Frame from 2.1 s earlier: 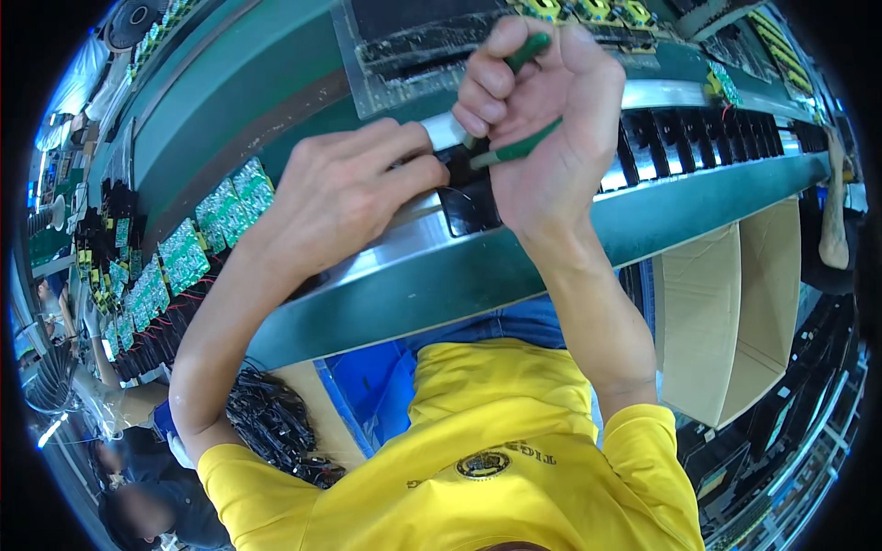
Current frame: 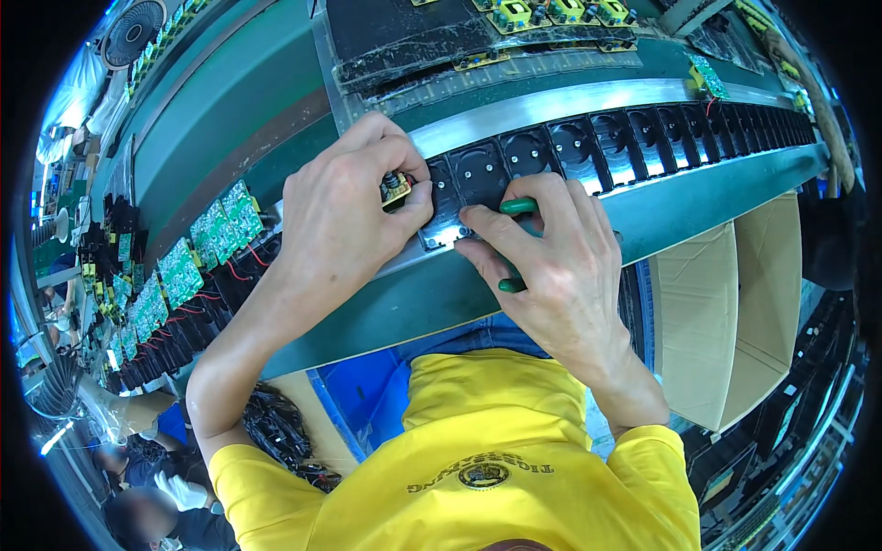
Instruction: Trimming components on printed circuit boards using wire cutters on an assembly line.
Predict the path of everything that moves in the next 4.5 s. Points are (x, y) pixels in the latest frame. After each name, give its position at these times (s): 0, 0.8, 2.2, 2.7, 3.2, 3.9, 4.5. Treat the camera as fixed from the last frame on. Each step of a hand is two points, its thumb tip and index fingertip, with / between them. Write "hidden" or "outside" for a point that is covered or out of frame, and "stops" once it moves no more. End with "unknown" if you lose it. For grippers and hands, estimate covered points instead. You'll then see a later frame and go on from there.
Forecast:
green-handled wire cutters: (515, 245) (496, 137) (534, 243) (739, 184) (707, 195) (708, 182) (713, 237)
green and yellow circuit board: (395, 187) (416, 203) (374, 123) (317, 159) (269, 196) stops
green and yellow circuit board: hidden hidden (526, 10) (526, 10) (450, 2) (552, 242) (610, 242)
black plastic casing: (438, 204) (438, 204) (402, 217) (309, 257) stops
left hand: (404, 189)/(402, 185) (420, 194)/(418, 193) (386, 214)/(420, 172) (345, 92)/(351, 49) (440, 21)/(426, 8) (519, 284)/(556, 185) (616, 261)/(577, 281)
right hand: (480, 240)/(477, 217) (570, 20)/(419, 48) (496, 235)/(495, 208) (699, 154)/(702, 141) (644, 163)/(656, 133) (571, 241)/(596, 211) (635, 306)/(642, 253)

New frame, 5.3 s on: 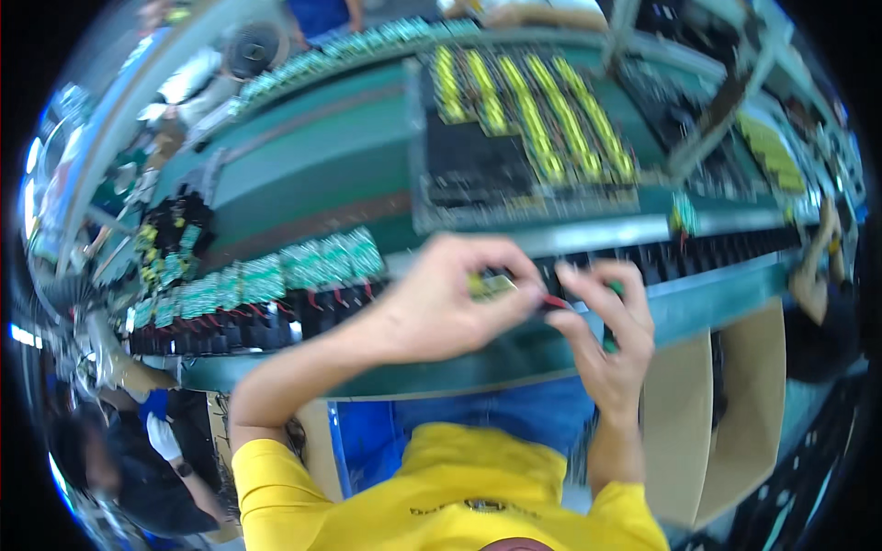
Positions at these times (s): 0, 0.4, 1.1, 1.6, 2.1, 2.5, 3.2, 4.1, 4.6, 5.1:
green-handled wire cutters: (612, 314) (553, 327) (550, 329) (575, 317) (552, 247) (535, 260) (547, 329) (549, 329) (596, 284) (551, 240)
green and yellow circuit board: (489, 287) (465, 263) (478, 258) (478, 266) (475, 272) (478, 272) (484, 280) (495, 274) (500, 277) (506, 263)
left hand: (527, 295)/(530, 292) (479, 274)/(476, 273) (488, 269)/(484, 264) (486, 276)/(491, 272) (480, 272)/(491, 271) (481, 273)/(492, 272) (493, 279)/(500, 275) (502, 269)/(499, 269) (505, 278)/(499, 277) (507, 284)/(504, 278)
right hand: (552, 315)/(558, 286) (526, 321)/(529, 300) (525, 320)/(528, 306) (517, 314)/(535, 265) (596, 199)/(558, 207) (587, 191)/(542, 200) (531, 321)/(531, 307) (531, 321)/(531, 310) (582, 268)/(555, 238) (588, 192)/(548, 199)

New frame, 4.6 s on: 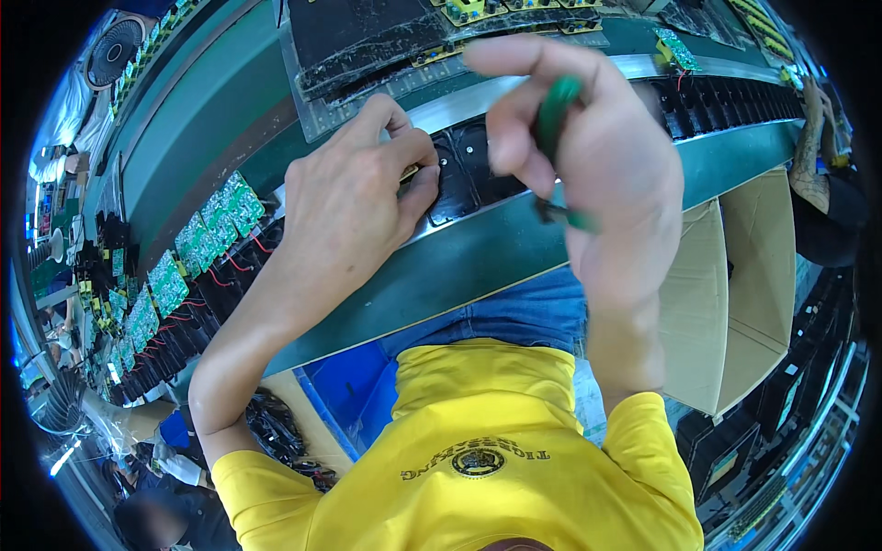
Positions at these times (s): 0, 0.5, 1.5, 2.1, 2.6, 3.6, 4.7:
green-handled wire cutters: (558, 163) (462, 97) (513, 226) (640, 205) (664, 194) (613, 221) (602, 192)
green and yellow circuit board: (409, 172) (413, 150) (423, 104) (337, 136) (274, 169) stops
green and yellow circuit board: hidden hidden outside outside outside hidden (393, 131)
black plastic casing: (449, 182) (449, 182) (434, 189) (315, 238) (315, 238) hidden hidden
left hand: (423, 168)/(415, 168) (430, 174)/(425, 166) (432, 141)/(453, 93) (329, 92)/(345, 56) (401, 12)/outside (487, 200)/(540, 77) (446, 138)/(435, 135)
right hand: (516, 140)/(453, 91) (505, 8)/(438, 36) (480, 217)/(470, 195) (578, 188)/(583, 150) (593, 181)/(597, 140) (522, 216)/(504, 195) (533, 191)/(537, 152)

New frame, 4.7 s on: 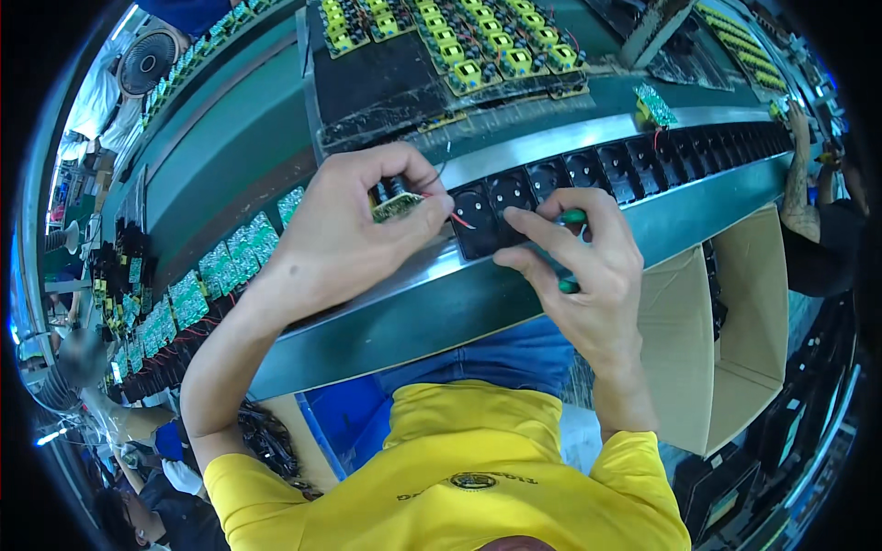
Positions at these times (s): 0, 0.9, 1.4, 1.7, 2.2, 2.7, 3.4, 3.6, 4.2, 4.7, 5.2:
green-handled wire cutters: (571, 251) (535, 262) (536, 261) (537, 260) (519, 172) (483, 190) (525, 261) (525, 261) (528, 259) (551, 197) (506, 160)
green and yellow circuit board: (394, 201) (409, 198) (407, 197) (422, 203) (418, 221) (416, 220) (426, 210) (431, 215) (443, 210) (450, 214) (431, 200)
left hand: (436, 209)/(428, 205) (435, 202)/(426, 200) (434, 204)/(424, 200) (442, 210)/(436, 204) (425, 216)/(437, 210) (430, 213)/(440, 208) (440, 213)/(447, 204) (444, 205)/(450, 199) (451, 201)/(450, 197) (454, 213)/(446, 210) (465, 216)/(459, 212)
right hand: (511, 251)/(514, 218) (500, 253)/(501, 238) (499, 254)/(501, 238) (501, 255)/(500, 226) (586, 98)/(501, 108) (509, 103)/(461, 123) (506, 257)/(496, 238) (506, 257)/(497, 239) (504, 254)/(498, 240) (534, 149)/(467, 116) (527, 91)/(486, 112)

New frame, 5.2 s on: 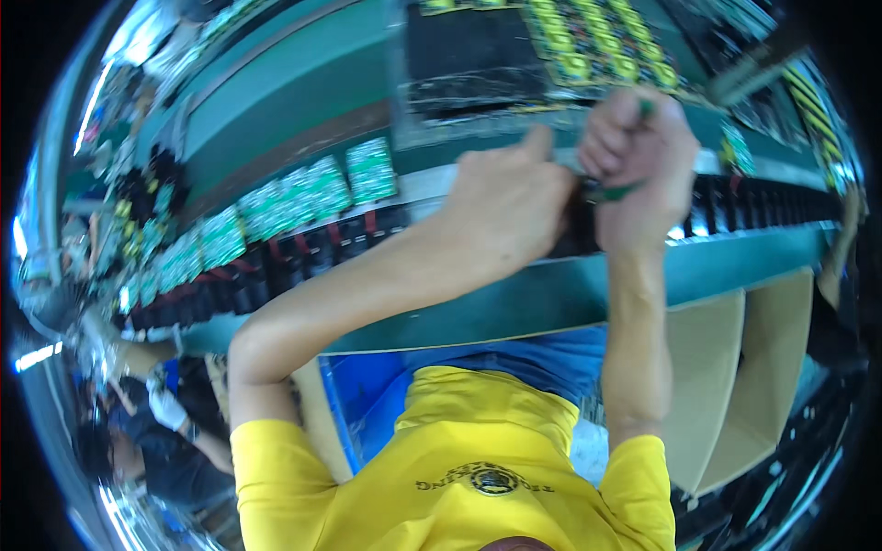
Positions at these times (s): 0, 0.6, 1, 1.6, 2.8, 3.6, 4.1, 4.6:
green-handled wire cutters: (617, 165) (607, 265) (737, 260) hidden (774, 269) (701, 229) (715, 275) (636, 282)
green and yellow circuit board: (520, 183) (501, 159) (487, 144) (398, 156) (281, 205) stops
green and yellow circuit board: (575, 69) (575, 69) (575, 69) (575, 69) (574, 67) (607, 230) (581, 280) (461, 198)
black plastic casing: (576, 223) (559, 228) (511, 237) (416, 261) hidden (282, 275) (282, 275) hidden
black plastic casing: (597, 204) (597, 204) (597, 204) (631, 191) (485, 229) stops
green circuit board with black casing: (736, 149) (736, 149) (736, 149) (737, 145) (679, 142) stops
left hand: (547, 208)/(540, 201) (550, 180)/(557, 158) (487, 207)/(514, 178) (480, 251)/(451, 216) (566, 77)/(567, 53) (584, 242)/(643, 117) (596, 286)/(607, 259) (512, 213)/(514, 206)
right hand: (653, 105)/(610, 113) (573, 258)/(574, 233) (691, 228)/(703, 202) (787, 195)/(788, 177) (738, 243)/(749, 227) (592, 244)/(612, 197) (614, 283)/(632, 257) (566, 273)/(586, 220)

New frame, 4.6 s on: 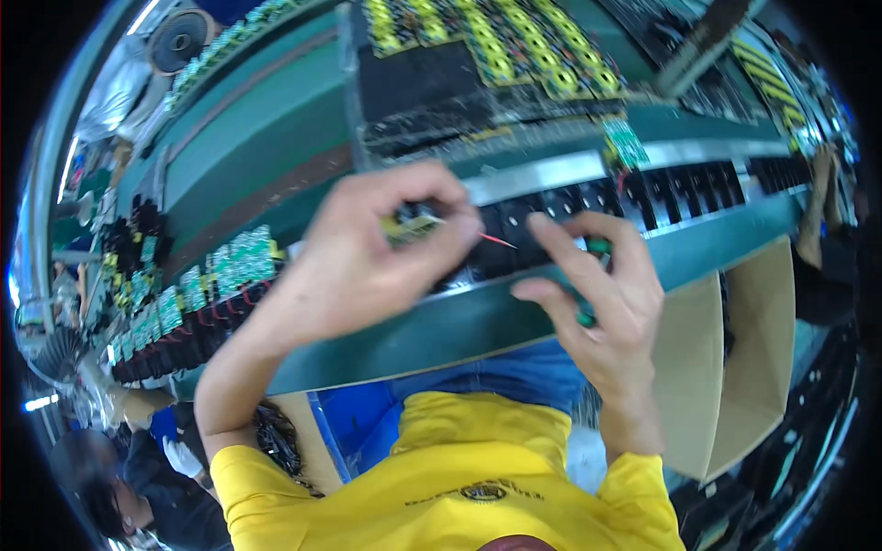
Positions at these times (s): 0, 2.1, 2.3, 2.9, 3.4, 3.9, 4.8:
green-handled wire cutters: (593, 281) (500, 295) (501, 296) (501, 296) (501, 296) (535, 246) (459, 194)
green and yellow circuit board: (411, 225) (381, 227) (388, 230) (379, 229) (381, 230) (384, 249) (403, 246)
left hand: (462, 233)/(463, 226) (407, 237)/(401, 231) (411, 236)/(404, 233) (411, 235)/(402, 233) (413, 235)/(404, 232) (405, 242)/(414, 238) (414, 245)/(420, 242)
right hand: (525, 283)/(535, 230) (473, 284)/(472, 266) (473, 284)/(472, 266) unknown

